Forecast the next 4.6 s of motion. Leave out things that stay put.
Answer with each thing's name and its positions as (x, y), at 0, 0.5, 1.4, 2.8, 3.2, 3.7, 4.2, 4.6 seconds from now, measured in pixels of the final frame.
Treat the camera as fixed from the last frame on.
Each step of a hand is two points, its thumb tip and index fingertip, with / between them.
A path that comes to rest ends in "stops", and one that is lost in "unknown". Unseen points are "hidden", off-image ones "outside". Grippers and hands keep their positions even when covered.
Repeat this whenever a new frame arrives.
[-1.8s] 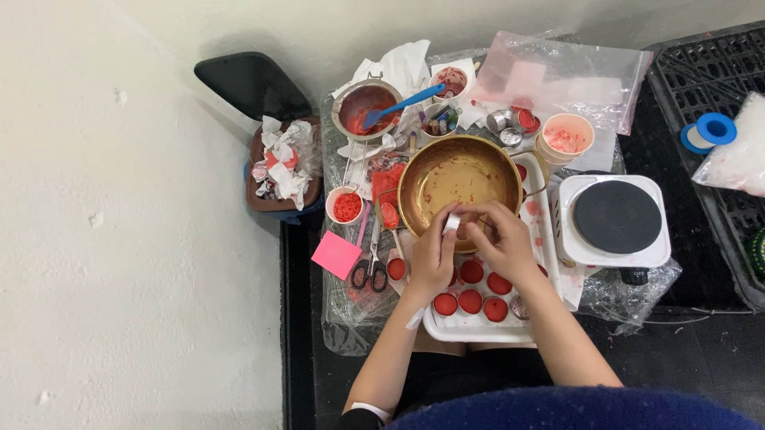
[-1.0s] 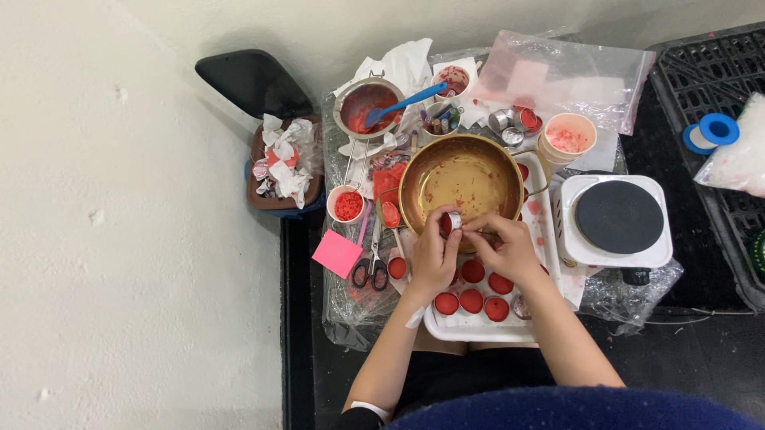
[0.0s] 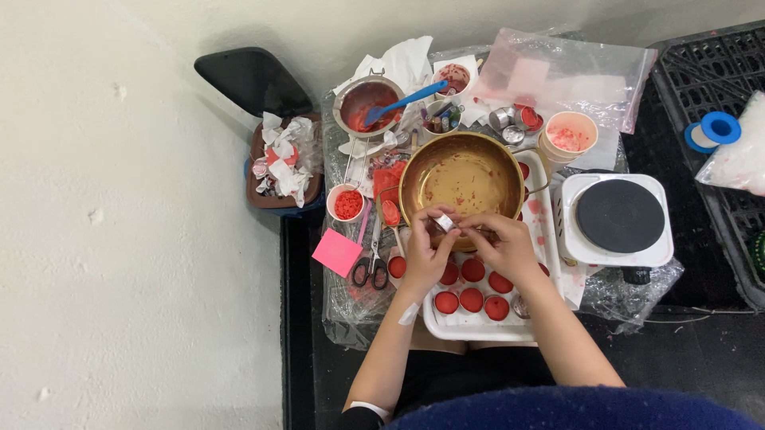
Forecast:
red wax tealight in metal cup: (442, 223) (427, 219) (445, 220) (493, 255) (493, 255) (493, 255) hidden hidden
red wax tealight in metal cup: hidden (445, 253) (445, 253) hidden hidden hidden (451, 223) (443, 221)
small thin metal scraping tool: (458, 225) (453, 219) (452, 233) hidden hidden hidden (472, 215) (462, 219)
left hand: (457, 230)/(441, 215) (409, 213)/(428, 205) (441, 220)/(444, 208) (484, 264)/(484, 240) (456, 256)/(458, 246) (452, 257)/(453, 248) (463, 239)/(445, 207) (460, 224)/(435, 206)
right hand: (468, 230)/(465, 222) (470, 226)/(468, 217) (455, 238)/(457, 227) (525, 250)/(527, 237) (501, 258)/(501, 250) (506, 279)/(504, 267) (470, 227)/(464, 227) (470, 223)/(467, 211)

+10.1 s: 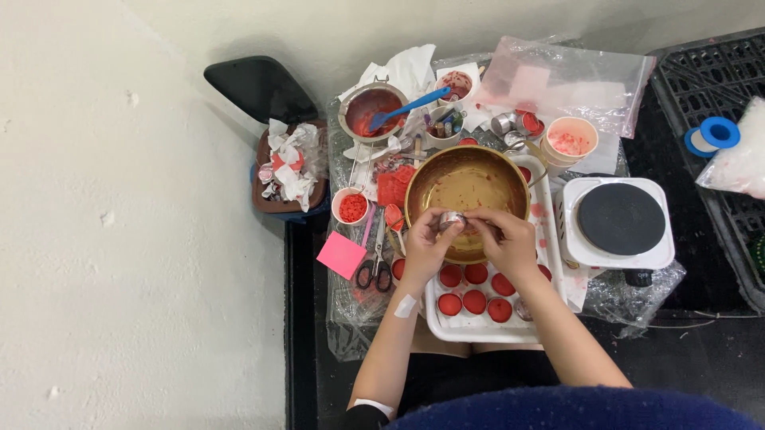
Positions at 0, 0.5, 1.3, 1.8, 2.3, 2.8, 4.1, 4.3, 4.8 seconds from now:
right hand: (474, 220)/(471, 212) (473, 225)/(467, 217) (469, 225)/(470, 215) (473, 222)/(471, 213) (472, 230)/(467, 222) (477, 223)/(474, 215) (473, 232)/(469, 223) (474, 235)/(469, 228) (474, 226)/(472, 218)

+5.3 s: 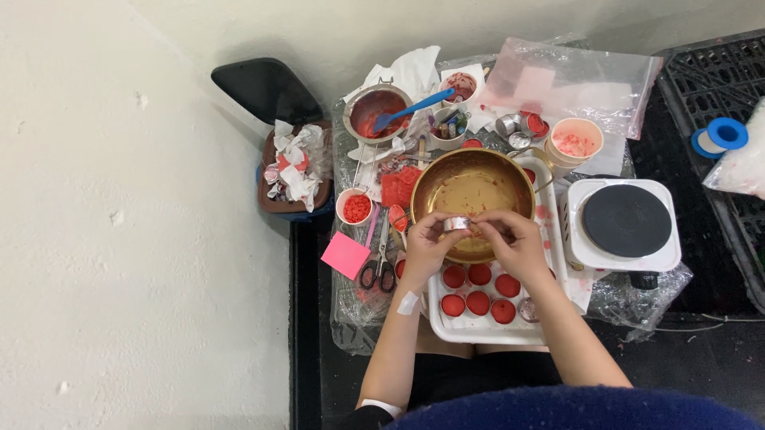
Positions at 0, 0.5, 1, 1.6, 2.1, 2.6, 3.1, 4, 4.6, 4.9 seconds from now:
red wax tealight in metal cup: (457, 223) (452, 225) (457, 227) (454, 225) (453, 222) (442, 216) (453, 227) (457, 224) stops
left hand: (464, 234)/(459, 219) (466, 236)/(460, 218) (468, 237)/(463, 223) (469, 235)/(461, 222) (464, 231)/(459, 215) (451, 224)/(444, 209) (467, 233)/(459, 218) stops
right hand: (479, 229)/(475, 222) (482, 228)/(478, 222) (478, 228)/(476, 220) (477, 231)/(474, 224) (474, 227)/(473, 216) (476, 228)/(475, 218) (475, 227)/(473, 218) (477, 223)/(475, 219) (491, 226)/(468, 202) (482, 225)/(478, 210)

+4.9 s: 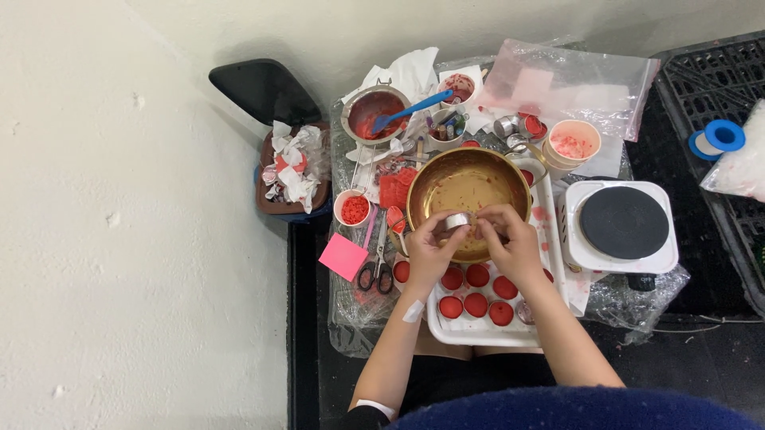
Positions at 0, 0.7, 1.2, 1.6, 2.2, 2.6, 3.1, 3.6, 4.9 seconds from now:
small thin metal scraping tool: (475, 216) (471, 218) (470, 230) (472, 228) (479, 214) (470, 220) (470, 216) (467, 216) (465, 232)
left hand: (466, 229)/(461, 213) (466, 232)/(461, 218) (465, 234)/(461, 220) (465, 233)/(463, 217) (465, 238)/(463, 221) (465, 236)/(437, 197) (447, 225)/(440, 201) (451, 230)/(451, 202) (458, 236)/(463, 218)
right hand: (482, 225)/(479, 210) (479, 227)/(477, 217) (480, 236)/(475, 228) (480, 234)/(475, 226) (487, 227)/(484, 218) (480, 228)/(477, 219) (480, 226)/(477, 216) (478, 226)/(474, 214) (477, 238)/(469, 231)

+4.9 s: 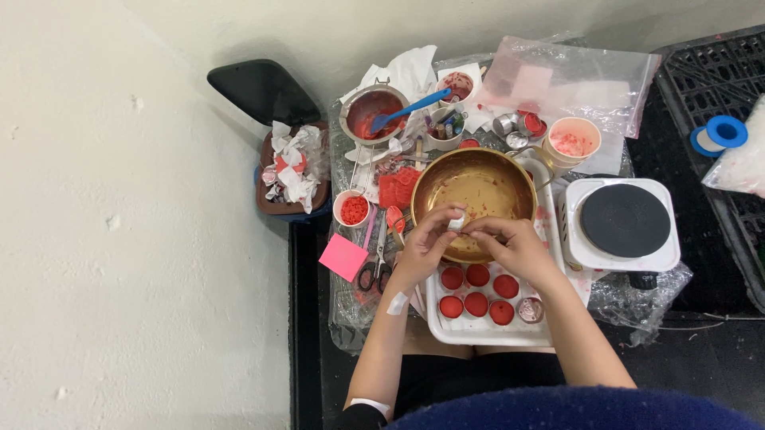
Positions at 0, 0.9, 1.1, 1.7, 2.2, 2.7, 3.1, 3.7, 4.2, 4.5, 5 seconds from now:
red wax tealight in metal cup: (457, 221) (444, 215) (444, 214) (450, 217) (453, 219) (451, 219) (452, 222) (446, 220) (441, 221) (435, 220) (442, 211)
small thin metal scraping tool: (463, 231) (464, 216) (461, 220) (463, 214) (464, 218) (462, 218) (463, 218) (472, 213) (475, 212) (467, 204) (462, 218)
left hand: (455, 234)/(460, 216) (453, 228)/(434, 205) (453, 228)/(434, 203) (463, 231)/(448, 203) (463, 233)/(454, 204) (457, 230)/(454, 208) (448, 223)/(460, 216) (441, 231)/(449, 203) (439, 225)/(444, 200) (437, 220)/(432, 204) (443, 221)/(436, 192)
right hand: (475, 236)/(466, 230) (474, 222)/(473, 213) (466, 225)/(469, 218) (474, 220)/(468, 212) (478, 226)/(466, 217) (475, 224)/(467, 218) (473, 223)/(466, 215) (473, 218)/(477, 213) (479, 217)/(480, 212) (490, 225)/(468, 195) (468, 225)/(466, 218)

